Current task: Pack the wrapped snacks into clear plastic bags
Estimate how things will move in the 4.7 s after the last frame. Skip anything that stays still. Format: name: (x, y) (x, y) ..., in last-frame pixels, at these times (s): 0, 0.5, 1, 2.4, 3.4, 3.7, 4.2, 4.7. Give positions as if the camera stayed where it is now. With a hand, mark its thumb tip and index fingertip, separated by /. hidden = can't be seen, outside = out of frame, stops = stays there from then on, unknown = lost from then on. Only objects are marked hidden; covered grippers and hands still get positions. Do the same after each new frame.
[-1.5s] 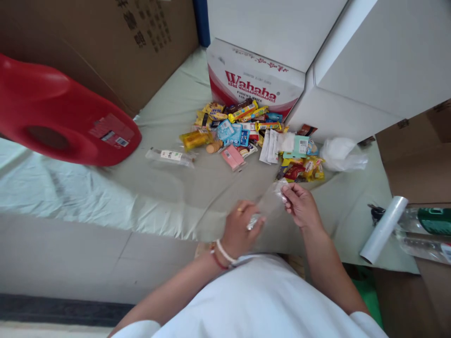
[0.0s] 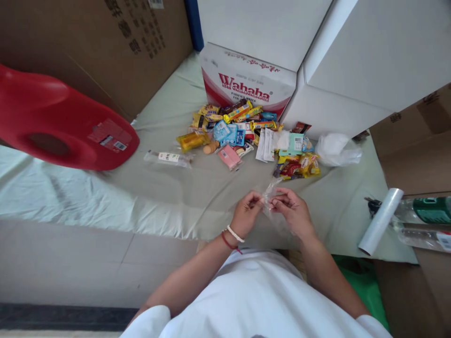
clear plastic bag: (271, 202) (252, 207) (256, 216) (253, 213) stops
bunch of light blue snack packets: (228, 134) (228, 134) (228, 134) (264, 173) (260, 201) (259, 200) (250, 201) (253, 204)
left hand: (266, 199)/(261, 204) (216, 183)/(212, 185) (239, 203)/(244, 192) (239, 209)/(238, 191) stops
right hand: (273, 200)/(275, 191) (287, 195)/(289, 193) (289, 196)/(287, 196) (267, 169)/(268, 163) (266, 205)/(263, 198) (263, 200)/(264, 200) (256, 190)/(255, 191) (263, 204)/(266, 209)

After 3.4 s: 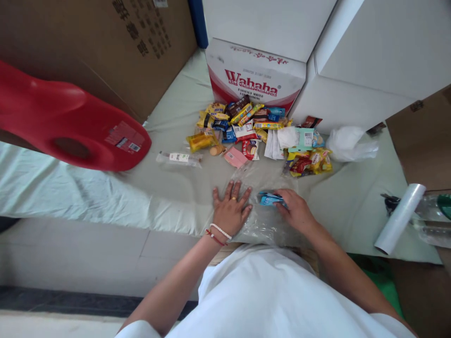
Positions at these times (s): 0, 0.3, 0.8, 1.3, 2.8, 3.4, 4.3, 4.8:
clear plastic bag: (264, 208) (264, 208) (264, 208) (264, 208) (250, 205) (251, 195) (258, 193) (259, 189)
bunch of light blue snack packets: (271, 199) (270, 198) (260, 199) (263, 202) (257, 197) (255, 193) stops
left hand: (250, 206)/(251, 189) (249, 205)/(250, 188) (250, 206)/(251, 189) (248, 206)/(250, 189) (229, 204)/(239, 199) (223, 191)/(221, 199) (232, 199)/(243, 193) (234, 190)/(235, 183)
right hand: (277, 202)/(273, 196) (274, 198)/(275, 197) (266, 188)/(265, 188) (274, 202)/(277, 206) (269, 204)/(263, 206) (267, 188)/(266, 190) (269, 175)/(256, 171) (271, 169)/(272, 172)

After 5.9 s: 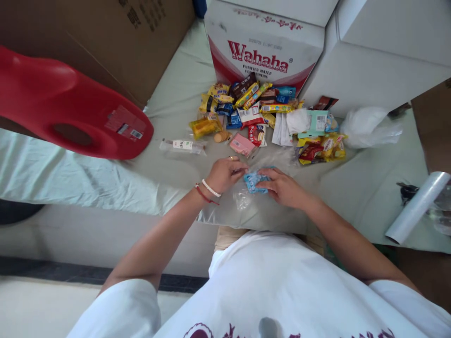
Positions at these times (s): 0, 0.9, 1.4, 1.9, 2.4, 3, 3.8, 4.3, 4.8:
clear plastic bag: (252, 188) (267, 181) (279, 175) (269, 178) (258, 185) (270, 182) outside (425, 128) (400, 112)
bunch of light blue snack packets: (256, 181) (261, 182) (268, 187) (268, 179) (257, 186) (271, 182) outside (425, 128) (400, 112)
left hand: (247, 173)/(250, 174) (242, 216)/(250, 203) (270, 181)/(274, 182) (270, 175)/(265, 166) (263, 174)/(259, 171) (273, 185)/(271, 183) (234, 196)/(229, 196) (228, 209)/(230, 208) (228, 210)/(231, 207)
right hand: (270, 189)/(255, 188) (268, 193)/(256, 189) (273, 194)/(262, 191) (283, 171)/(283, 166) (266, 177)/(262, 175) (279, 179)/(272, 184) (439, 154)/outside unknown

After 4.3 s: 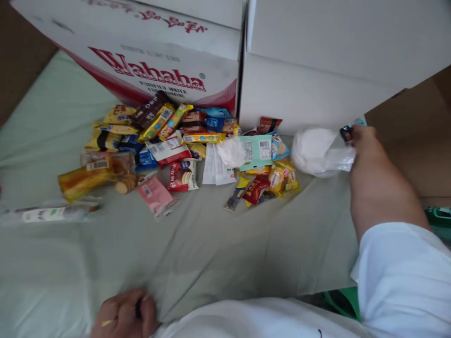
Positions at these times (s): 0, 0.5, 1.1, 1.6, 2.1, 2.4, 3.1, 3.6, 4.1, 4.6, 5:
clear plastic bag: (378, 148) (352, 129) stops
bunch of light blue snack packets: (378, 148) (352, 129) stops
clear plastic bag: (232, 152) (232, 152) (206, 242) (219, 254) (209, 287) (205, 304) (212, 261) (229, 260) (240, 256) (207, 241) (211, 279)
left hand: (146, 298)/(147, 297) (149, 294)/(152, 291) (176, 307)/(177, 283) (166, 290)/(181, 274) (189, 286)/(194, 279) (153, 280)/(167, 259) (129, 281)/(131, 273) (226, 303)/(236, 294) (230, 295)/(221, 279) (191, 270)/(192, 269) (190, 279)/(186, 270)

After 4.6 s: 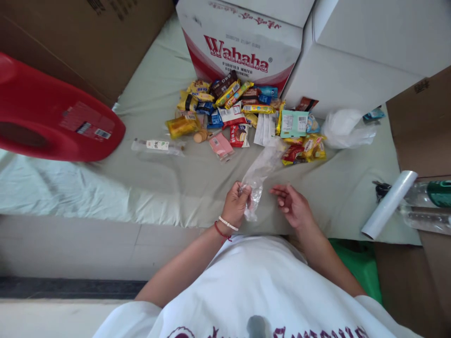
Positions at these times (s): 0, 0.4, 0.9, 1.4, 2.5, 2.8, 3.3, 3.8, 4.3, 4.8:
clear plastic bag: (259, 175) (260, 200) (268, 197) (274, 191) (256, 182) (250, 183) (244, 191) (255, 199) (254, 195) (250, 196)
left hand: (252, 185)/(246, 193) (250, 193)/(242, 193) (271, 176)/(269, 179) (265, 180)/(260, 181) (238, 167)/(248, 170) (221, 170)/(232, 170) (202, 178)/(210, 175) (231, 215)/(237, 205) (238, 198)/(239, 180) (241, 204)/(236, 180)
right hand: (286, 182)/(277, 186) (275, 172)/(276, 174) (273, 182)/(272, 185) (273, 178)/(274, 180) (278, 176)/(276, 178) (286, 170)/(281, 174) (274, 174)/(275, 174) (265, 174)/(269, 176) (280, 158)/(280, 159) (265, 134)/(272, 129)

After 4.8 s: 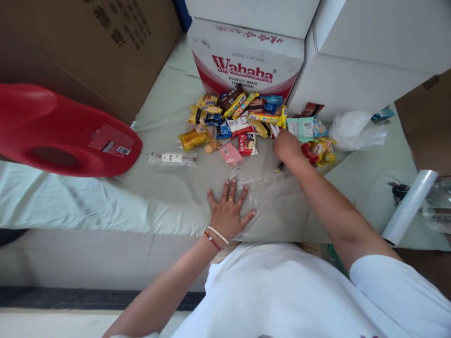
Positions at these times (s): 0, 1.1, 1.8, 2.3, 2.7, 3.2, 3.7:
clear plastic bag: (262, 202) (252, 211) (253, 212) (251, 195) (253, 191) (253, 182) (255, 194)
bunch of white sachets: (275, 131) (251, 200) (258, 195) (258, 195) (258, 195) (258, 195) (252, 194)
left hand: (253, 211)/(247, 187) (226, 197)/(222, 198) (230, 243)/(237, 210) (219, 190)/(219, 182) (228, 182)/(223, 186) (233, 182)/(228, 178) (232, 187)/(231, 188)
right hand: (273, 140)/(280, 135) (260, 209)/(254, 193) (278, 236)/(271, 223) (279, 187)/(283, 193) (282, 184)/(288, 188) (259, 167)/(257, 164) (260, 207)/(247, 205)

